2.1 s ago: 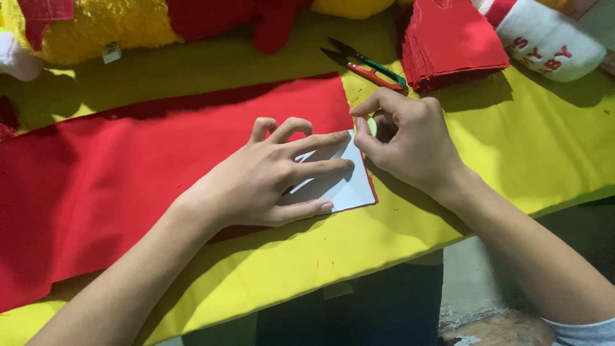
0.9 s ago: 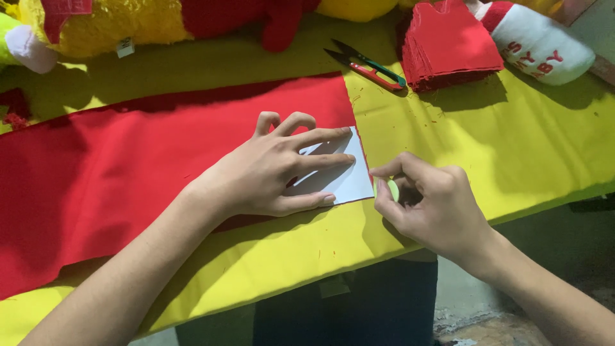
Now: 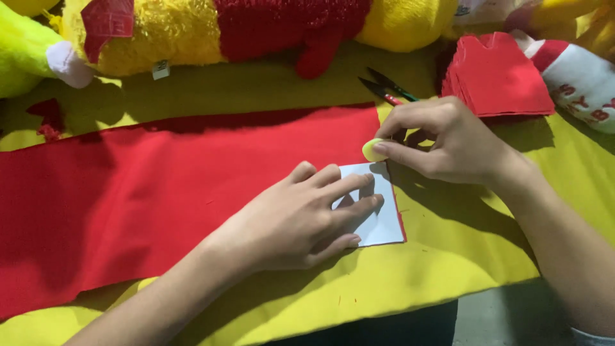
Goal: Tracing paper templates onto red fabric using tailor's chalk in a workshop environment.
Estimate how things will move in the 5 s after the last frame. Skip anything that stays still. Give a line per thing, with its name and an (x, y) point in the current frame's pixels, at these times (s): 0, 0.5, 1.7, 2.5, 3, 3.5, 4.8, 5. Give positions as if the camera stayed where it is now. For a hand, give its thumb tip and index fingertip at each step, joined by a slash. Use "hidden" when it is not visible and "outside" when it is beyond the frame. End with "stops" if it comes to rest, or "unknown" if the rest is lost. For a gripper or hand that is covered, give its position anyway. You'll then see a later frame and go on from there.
yellow-green tailor's chalk: (376, 150) (378, 149) (336, 146) (350, 157) (356, 153) (372, 118) (333, 160) (333, 161)
left hand: (359, 242)/(375, 201) (361, 237)/(376, 199) (357, 237)/(374, 197) (432, 255)/(369, 195) (429, 265)/(377, 196) (431, 267)/(380, 196) (436, 269)/(389, 197) (438, 271)/(389, 199)
right hand: (373, 154)/(375, 148) (377, 154)/(384, 149) (340, 148)/(343, 141) (354, 159)/(355, 148) (360, 155)/(360, 149) (374, 111)/(371, 115) (344, 164)/(335, 153) (343, 166)/(335, 156)

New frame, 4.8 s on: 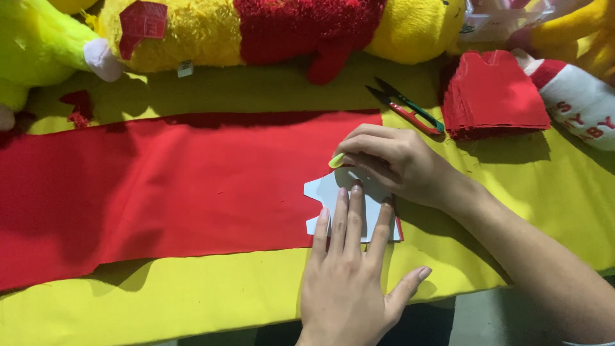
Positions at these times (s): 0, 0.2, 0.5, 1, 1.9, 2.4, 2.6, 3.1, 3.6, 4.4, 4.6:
yellow-green tailor's chalk: (337, 161) (337, 162) (326, 172) (300, 152) (303, 183) (297, 192) (290, 208) (320, 170) (324, 173) (370, 100) (365, 104)
left hand: (428, 269)/(388, 199) (430, 271)/(388, 201) (428, 267)/(385, 213) (425, 267)/(383, 241) (418, 263)/(379, 233) (418, 266)/(379, 243) (418, 267)/(374, 211) (414, 269)/(377, 218) (309, 203)/(314, 166) (325, 247)/(361, 204) (325, 247)/(354, 210)
right hand: (346, 165)/(339, 155) (346, 167)/(339, 157) (336, 173)/(329, 165) (308, 151)/(300, 151) (315, 180)/(303, 176) (310, 190)/(300, 187) (318, 198)/(288, 201) (327, 164)/(322, 168) (330, 165)/(326, 171) (382, 90)/(372, 96) (376, 95)/(367, 105)

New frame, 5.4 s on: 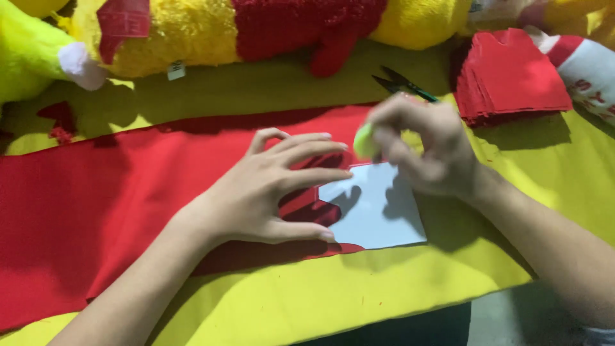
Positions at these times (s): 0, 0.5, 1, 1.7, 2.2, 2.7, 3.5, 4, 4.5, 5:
yellow-green tailor's chalk: (365, 140) (346, 178) (376, 125) (371, 121) (370, 126) (342, 201) (330, 197) (314, 195) (337, 193) (331, 197)
left hand: (332, 243)/(353, 176) (330, 244)/(342, 201) (343, 248)/(358, 190) (340, 245)/(359, 188) (338, 244)/(354, 187) (340, 244)/(345, 189) (342, 251)/(350, 194) (341, 251)/(344, 196) (342, 250)/(350, 191) (341, 252)/(345, 196)
right hand: (379, 130)/(369, 138) (354, 176)/(343, 169) (387, 112)/(377, 114) (379, 110)/(371, 113) (377, 115)/(369, 115) (348, 205)/(349, 190) (342, 205)/(346, 203) (326, 201)/(330, 202) (345, 196)/(352, 185) (338, 201)/(346, 193)

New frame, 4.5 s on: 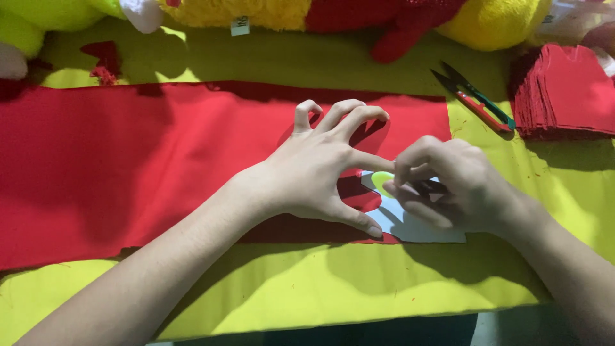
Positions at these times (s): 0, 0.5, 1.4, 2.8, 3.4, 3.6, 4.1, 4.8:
yellow-green tailor's chalk: (382, 183) (376, 185) (375, 189) (388, 206) (383, 209) (380, 208) (369, 206) (373, 201)
left hand: (382, 240)/(393, 183) (380, 242)/(387, 187) (380, 243)/(389, 187) (382, 242)/(388, 190) (384, 241)/(391, 192) (382, 241)/(388, 192) (381, 243)/(373, 197) (381, 245)/(384, 191)
right hand: (389, 187)/(401, 176) (382, 191)/(394, 184) (385, 199)/(394, 191) (400, 215)/(382, 203) (391, 218)/(375, 202) (387, 215)/(374, 199) (376, 212)/(371, 200) (380, 201)/(385, 197)

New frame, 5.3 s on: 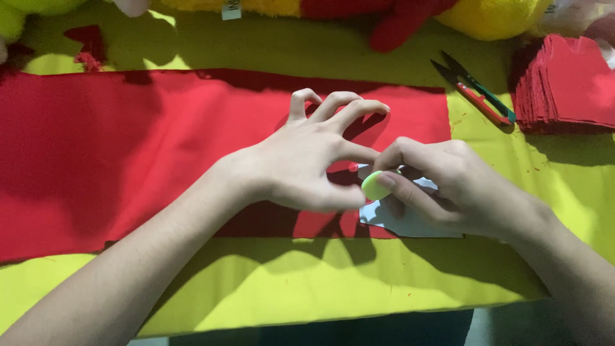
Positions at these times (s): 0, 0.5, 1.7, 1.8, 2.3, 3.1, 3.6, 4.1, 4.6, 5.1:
yellow-green tailor's chalk: (377, 185) (363, 196) (371, 191) (370, 196) (371, 212) (369, 215) (365, 218) (382, 232) (414, 232) (404, 227)
left hand: (365, 196)/(376, 187) (352, 167)/(371, 186) (351, 182)/(371, 189) (350, 172)/(381, 181) (372, 186)/(380, 181) (379, 196)/(371, 188) (377, 194)/(379, 183) (381, 198)/(382, 182) stops
right hand: (381, 182)/(377, 180) (370, 199)/(377, 191) (384, 192)/(370, 184) (383, 200)/(373, 191) (379, 214)/(367, 205) (382, 228)/(372, 219) (381, 228)/(367, 221) (394, 232)/(386, 227) (402, 235)/(418, 237) (392, 231)/(421, 233)

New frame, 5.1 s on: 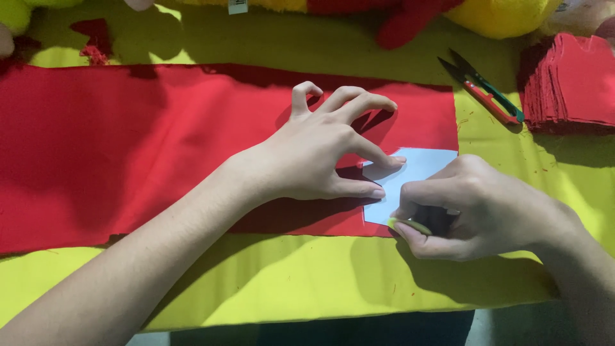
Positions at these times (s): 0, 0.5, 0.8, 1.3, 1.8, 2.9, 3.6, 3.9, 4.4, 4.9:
yellow-green tailor's chalk: (407, 226) (395, 223) (380, 223) (393, 192) (457, 213) (458, 222) (466, 231) (464, 232) (460, 233) (433, 235)
left hand: (382, 199)/(387, 179) (383, 200)/(385, 179) (383, 197)/(385, 181) (378, 201)/(384, 180) (386, 217)/(379, 183) (394, 223)/(417, 199) (393, 217)/(422, 209) (395, 216)/(421, 207) (397, 224)/(420, 210) (395, 228)/(418, 210)
right hand: (395, 230)/(424, 233) (386, 230)/(408, 230) (374, 225)/(387, 225) (399, 194)/(396, 184) (468, 219)/(462, 209) (456, 226)/(461, 215) (466, 229)/(466, 229) (465, 233)/(464, 228) (462, 237)/(462, 230) (437, 243)/(441, 230)

